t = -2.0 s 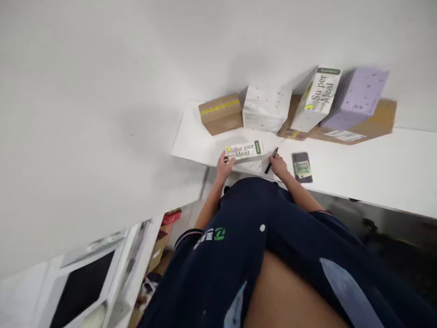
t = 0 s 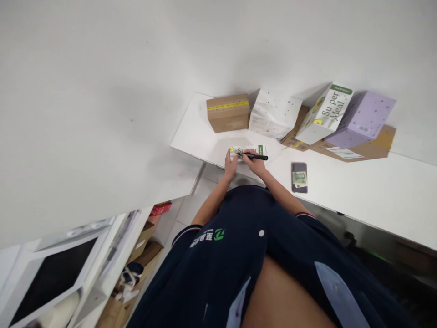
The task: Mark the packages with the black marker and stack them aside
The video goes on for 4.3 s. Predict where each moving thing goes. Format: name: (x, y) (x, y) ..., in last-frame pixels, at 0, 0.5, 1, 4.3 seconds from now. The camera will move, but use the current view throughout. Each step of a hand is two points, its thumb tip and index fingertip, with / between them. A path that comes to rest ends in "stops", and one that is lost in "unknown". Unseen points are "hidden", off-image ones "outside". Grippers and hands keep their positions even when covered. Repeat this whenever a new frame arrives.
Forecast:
black marker: (253, 156) (282, 157) (270, 162) (276, 158)
smartphone: (299, 177) (299, 177) (299, 177) (260, 166)
right hand: (243, 155)/(243, 155) (275, 148)/(274, 145) (273, 166)/(273, 155) (267, 160)/(251, 163)

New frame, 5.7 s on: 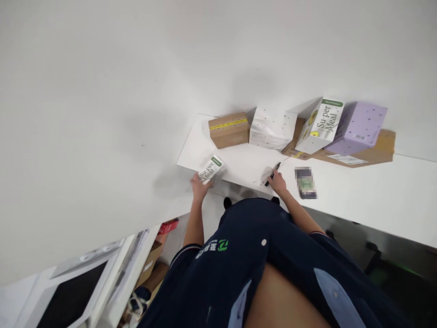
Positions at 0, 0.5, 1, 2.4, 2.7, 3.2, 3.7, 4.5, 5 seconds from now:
small white Super Meal box: (212, 169) (203, 143) (193, 116) stops
small brown box with yellow tape: (229, 130) (229, 130) (229, 130) (251, 171) (246, 173) (244, 168) (244, 169) (237, 163) (248, 163)
right hand: (269, 177)/(273, 171) (268, 178)/(269, 172) (268, 179)/(269, 174) (270, 179)/(271, 172) (275, 177)/(274, 170) (264, 176)/(263, 168) (262, 175)/(263, 170) (257, 175)/(255, 173) (264, 164)/(256, 167)

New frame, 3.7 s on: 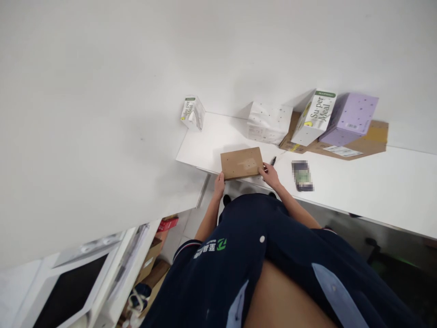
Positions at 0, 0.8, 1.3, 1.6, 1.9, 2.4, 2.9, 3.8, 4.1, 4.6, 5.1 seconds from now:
small brown box with yellow tape: (242, 163) (234, 158) (245, 156) (244, 155) (244, 155) (247, 154) (241, 158) stops
right hand: (260, 169)/(260, 165) (255, 169)/(253, 168) (261, 157)/(254, 161) (254, 159)/(253, 160) (255, 158)/(253, 160) (262, 155)/(258, 160) (264, 162)/(258, 165) (266, 160)/(260, 164) (266, 160)/(261, 164) (268, 170)/(271, 164) (273, 167)/(272, 165)

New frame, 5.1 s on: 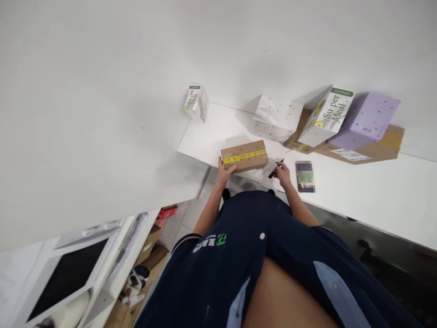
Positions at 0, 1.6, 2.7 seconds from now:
black marker: (276, 169) (253, 164) (276, 164)
right hand: (276, 166)/(275, 163) (242, 164)/(242, 163) (278, 161)/(277, 156)

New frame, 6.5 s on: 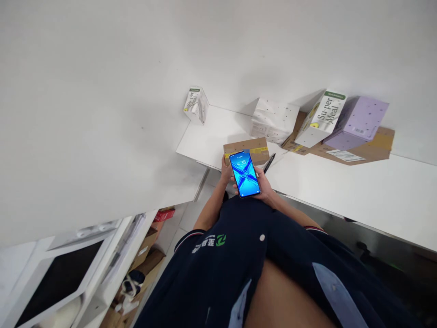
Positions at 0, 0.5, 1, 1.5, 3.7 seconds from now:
smartphone: (244, 174) (256, 174) (284, 176) (290, 175) (293, 180)
small brown box with yellow tape: hidden (246, 151) (243, 149) (190, 142) (186, 132)
large white Super Meal avocado box: (274, 119) (274, 119) (274, 119) (274, 119) (238, 151)
right hand: (250, 166)/(235, 171) (262, 168)/(247, 169) (290, 174)/(277, 172) (285, 179)/(295, 177) (255, 158)/(256, 165)

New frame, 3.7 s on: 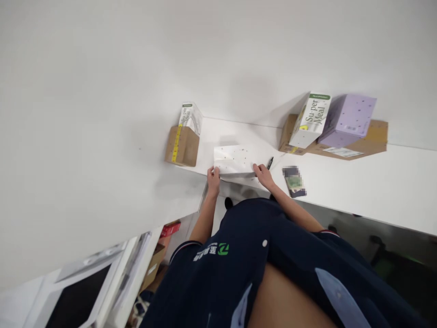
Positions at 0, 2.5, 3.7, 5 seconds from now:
left hand: (216, 166)/(215, 165) (220, 173)/(220, 170) (224, 177)/(222, 171) (237, 174)/(234, 164)
right hand: (253, 163)/(255, 170) (254, 168)/(257, 164) (256, 174)/(258, 170) (256, 166)/(255, 169)

